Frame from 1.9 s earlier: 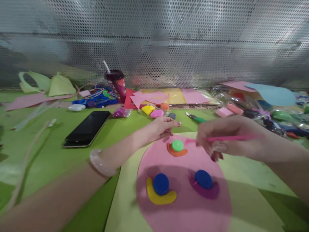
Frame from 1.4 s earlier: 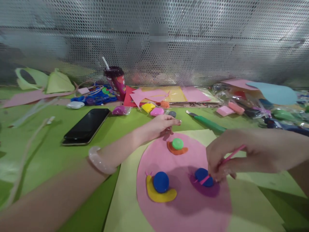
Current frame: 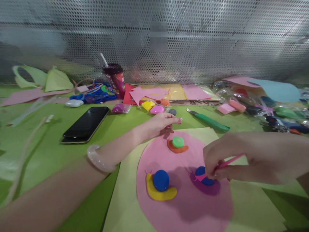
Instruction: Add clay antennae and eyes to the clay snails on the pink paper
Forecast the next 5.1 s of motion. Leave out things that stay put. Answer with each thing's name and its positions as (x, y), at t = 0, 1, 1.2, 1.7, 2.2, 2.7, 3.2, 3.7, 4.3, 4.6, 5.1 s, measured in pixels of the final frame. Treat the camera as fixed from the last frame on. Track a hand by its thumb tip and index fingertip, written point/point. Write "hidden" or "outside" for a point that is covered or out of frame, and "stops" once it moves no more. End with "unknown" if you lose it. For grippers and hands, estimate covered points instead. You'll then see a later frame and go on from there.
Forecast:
pink plastic sculpting tool: (222, 165) (227, 168) (226, 167) (226, 168) (226, 167) (228, 166) (225, 124) (202, 127) (194, 129) stops
right hand: (216, 174)/(212, 183) (219, 174)/(215, 185) (219, 177)/(215, 186) (219, 174)/(215, 187) (220, 170)/(217, 183) (221, 170)/(218, 183) (210, 129)/(201, 135) (194, 124)/(192, 128) (188, 128)/(191, 135) (189, 125)/(192, 134) (189, 128)/(192, 137)

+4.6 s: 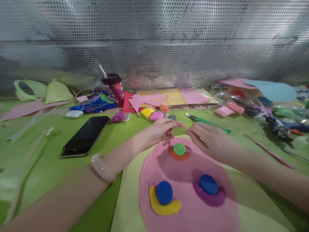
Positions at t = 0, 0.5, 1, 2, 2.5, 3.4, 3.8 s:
pink plastic sculpting tool: (194, 135) (193, 137) (200, 132) (194, 127) (194, 130) (193, 131) (195, 128)
right hand: (189, 132)/(193, 140) (188, 135)/(193, 144) (195, 128)/(196, 136) (200, 128)/(186, 121) (199, 130)/(191, 134) (204, 139)/(192, 139) (200, 132)/(194, 133)

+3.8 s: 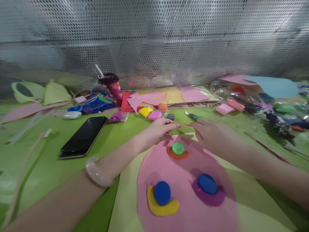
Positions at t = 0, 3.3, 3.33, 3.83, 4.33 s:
right hand: (199, 131)/(193, 132) (208, 130)/(199, 133) (208, 130)/(198, 133) unknown

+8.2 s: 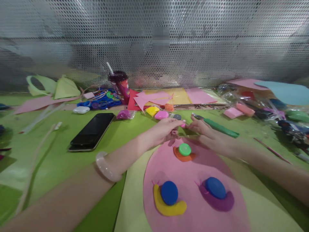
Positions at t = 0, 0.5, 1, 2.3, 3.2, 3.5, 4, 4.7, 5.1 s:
pink plastic sculpting tool: hidden hidden (203, 127) (201, 119) (198, 123) stops
right hand: (198, 135)/(188, 129) (200, 129)/(187, 122) (205, 126)/(209, 132) (198, 116)/(198, 124) (198, 119)/(199, 128) (200, 117)/(198, 126) (198, 119)/(198, 129) stops

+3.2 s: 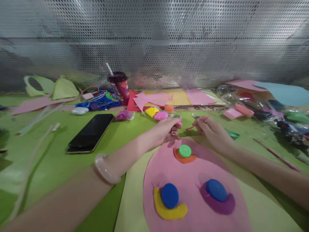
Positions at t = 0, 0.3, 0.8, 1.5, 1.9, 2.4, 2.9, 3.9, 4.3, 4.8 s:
pink plastic sculpting tool: (197, 124) (198, 123) (198, 123) (198, 123) (198, 124) (198, 123) (199, 123) (201, 138) (203, 137) (206, 136)
right hand: (198, 120)/(199, 129) (200, 118)/(198, 127) (198, 120)/(198, 130) (198, 121)/(198, 130) (197, 121)/(197, 130) (197, 121)/(199, 131) (198, 121)/(198, 130) (196, 137)/(197, 142) (195, 136)/(197, 139) (197, 136)/(200, 140)

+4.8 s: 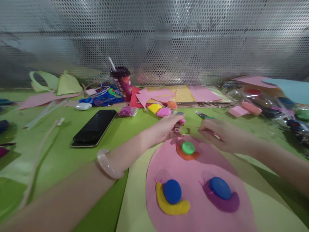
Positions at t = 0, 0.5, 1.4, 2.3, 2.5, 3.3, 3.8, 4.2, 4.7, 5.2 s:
pink plastic sculpting tool: (211, 133) (204, 122) (204, 126) stops
left hand: (186, 115)/(183, 121) (182, 116)/(180, 120) (183, 121)/(186, 122) (183, 125)/(190, 126) stops
right hand: (201, 133)/(204, 138) (199, 121)/(195, 125) (202, 116)/(207, 126) (203, 116)/(205, 123) (203, 116)/(205, 124) (201, 115)/(207, 125) (200, 117)/(204, 126) stops

